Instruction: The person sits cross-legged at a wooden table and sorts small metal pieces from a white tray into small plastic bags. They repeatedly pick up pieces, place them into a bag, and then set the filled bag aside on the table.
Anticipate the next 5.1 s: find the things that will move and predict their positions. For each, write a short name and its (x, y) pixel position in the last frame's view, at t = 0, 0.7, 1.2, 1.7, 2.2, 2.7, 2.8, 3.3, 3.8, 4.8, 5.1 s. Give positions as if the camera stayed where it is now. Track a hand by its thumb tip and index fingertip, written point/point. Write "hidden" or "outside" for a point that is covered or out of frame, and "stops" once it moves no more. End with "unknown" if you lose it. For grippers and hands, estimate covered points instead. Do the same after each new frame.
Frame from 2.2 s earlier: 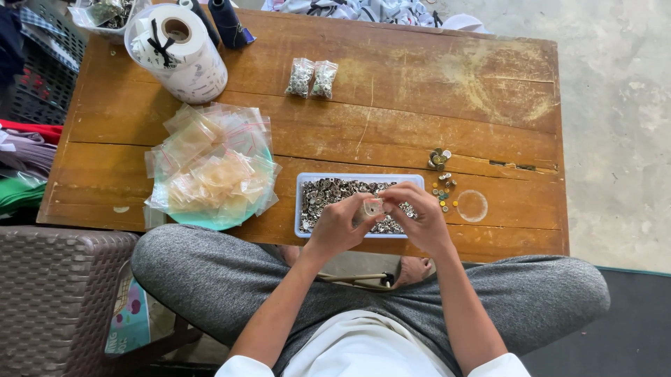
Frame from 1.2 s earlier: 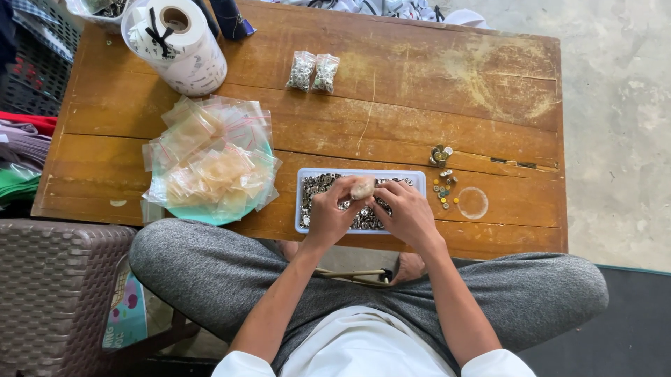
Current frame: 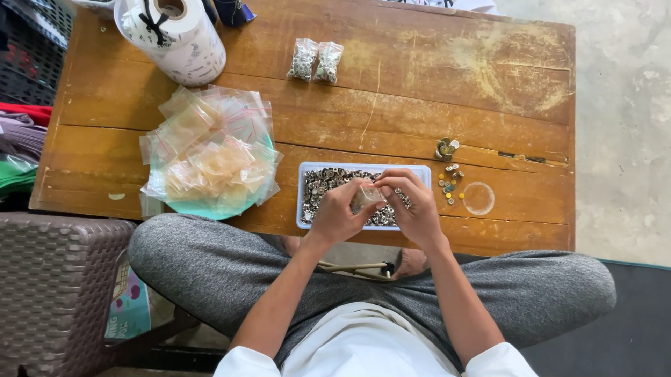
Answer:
small clear zip bag of metal pieces: (369, 195) (356, 185) (353, 183) (356, 188) (368, 196) (368, 194) (367, 194) (359, 194) (359, 188) (372, 201) (371, 203)
left hand: (384, 205)/(375, 191) (376, 191)/(364, 183) (370, 186)/(362, 180) (375, 190)/(365, 177) (385, 202)/(374, 189) (385, 201)/(377, 191) (386, 203)/(376, 194) (380, 199)/(373, 180) (376, 194)/(366, 192) (388, 209)/(376, 197) (389, 211)/(379, 197)
right hand: (381, 185)/(375, 184) (374, 201)/(370, 196) (377, 197)/(369, 193) (378, 192)/(371, 189) (389, 183)/(394, 173) (384, 189)/(373, 185) (381, 191)/(372, 186) (390, 188)/(381, 180) (373, 201)/(370, 195) (378, 196)/(378, 188) (392, 191)/(384, 182)

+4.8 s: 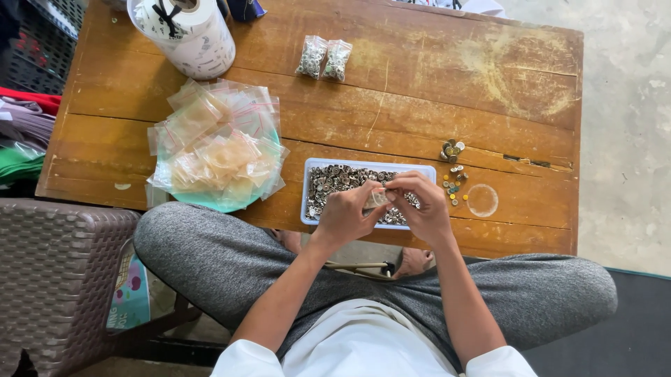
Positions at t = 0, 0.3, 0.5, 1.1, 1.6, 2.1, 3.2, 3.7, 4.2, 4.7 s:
small clear zip bag of metal pieces: (377, 198) (377, 199) (369, 187) (370, 180) (365, 186) (378, 196) (371, 186) (368, 184) (362, 189) (377, 196)
left hand: (394, 206)/(382, 194) (395, 208)/(385, 194) (387, 198)/(381, 183) (384, 191)/(372, 181) (388, 197)/(373, 176) (394, 206)/(388, 193) (383, 193)/(379, 189) (383, 189)/(376, 187) (382, 191)/(377, 189) (388, 203)/(381, 197)
right hand: (384, 192)/(385, 185) (399, 187)/(391, 178) (387, 188)/(387, 175) (382, 202)/(381, 192) (393, 189)/(388, 184) (393, 188)/(385, 186) (377, 198)/(383, 193) (381, 198)/(380, 191) (388, 190)/(385, 181) (392, 189)/(382, 188)

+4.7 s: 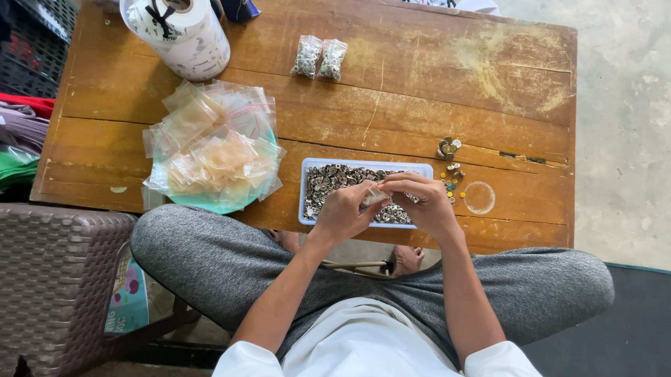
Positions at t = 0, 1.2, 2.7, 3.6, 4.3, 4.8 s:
small clear zip bag of metal pieces: (374, 196) (352, 189) (361, 182) (363, 185) (361, 185) (359, 181)
left hand: (385, 202)/(379, 197) (369, 187)/(370, 185) (374, 186)/(374, 176) (378, 195)/(375, 180) (377, 186)/(377, 175) (372, 183)/(378, 170)
right hand: (389, 189)/(379, 188) (385, 192)/(376, 188) (387, 193)/(378, 179) (378, 199)/(377, 187) stops

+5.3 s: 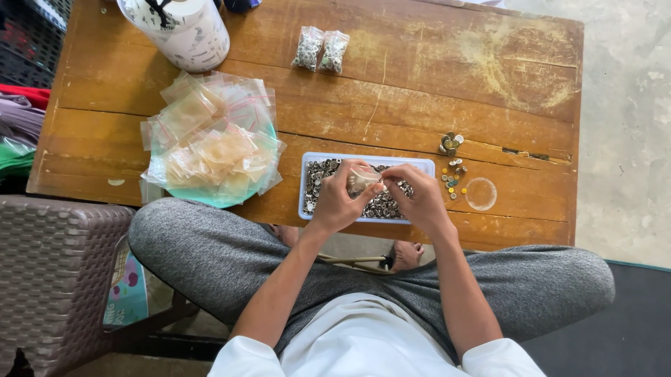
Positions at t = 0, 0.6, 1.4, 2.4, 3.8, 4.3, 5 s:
left hand: (385, 188)/(371, 172) (389, 192)/(381, 190) (382, 181)/(373, 171) (383, 191)/(384, 182) (384, 191)/(378, 174) (389, 195)/(382, 175) (381, 185)/(374, 173)
right hand: (386, 182)/(382, 177) (386, 187)/(378, 175) (380, 196)/(377, 184) (389, 187)/(383, 185) (392, 178)/(391, 166) (387, 174)/(386, 164) (398, 167)/(391, 148)

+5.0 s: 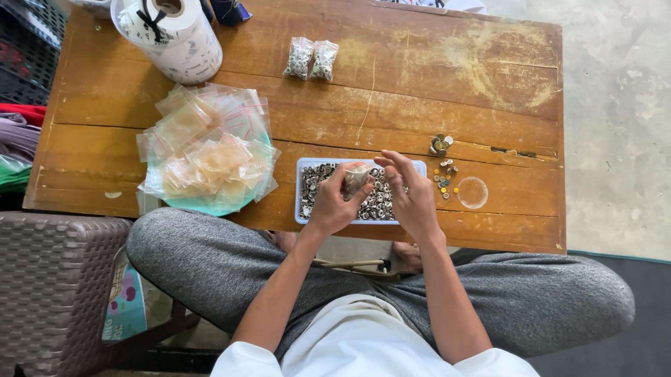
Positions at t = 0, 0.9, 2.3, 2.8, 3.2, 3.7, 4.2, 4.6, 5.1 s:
left hand: (374, 187)/(367, 176) (374, 180)/(369, 179) (377, 196)/(373, 169) (379, 194)/(370, 158) (377, 190)/(370, 172) (376, 189)/(363, 171) (373, 184)/(367, 173) (380, 190)/(371, 178) (374, 188)/(365, 177)
right hand: (390, 168)/(382, 151) (372, 193)/(369, 177) (373, 196)/(373, 188) stops

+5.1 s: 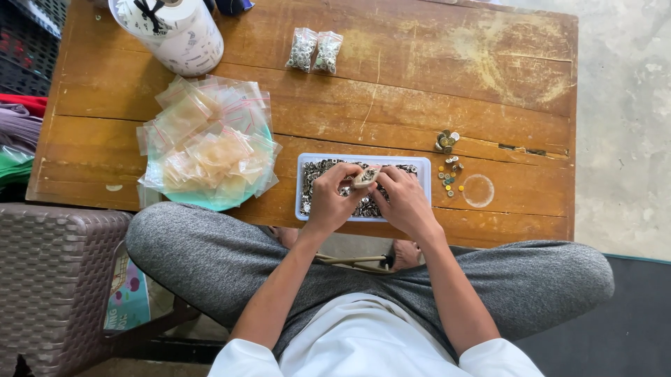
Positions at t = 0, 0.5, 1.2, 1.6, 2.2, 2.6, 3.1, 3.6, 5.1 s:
small clear zip bag of metal pieces: (366, 177) (360, 174) (362, 178) (366, 179) (355, 181) (361, 182) (366, 185) (369, 193) (360, 178)
left hand: (375, 185)/(366, 173) (373, 183)/(362, 175) (377, 187)/(365, 178) (379, 188)/(369, 183) (376, 182)/(367, 174) (379, 187)/(371, 177) (382, 191)/(374, 179) (385, 197)/(377, 187) (375, 186)/(364, 182)
right hand: (372, 189)/(373, 184) (375, 190)/(370, 183) (371, 194)/(371, 186) (372, 191)/(371, 187) (376, 186)/(369, 182) (379, 179)/(379, 169) (390, 172)/(389, 166) (381, 176)/(376, 173) (369, 192)/(373, 187)

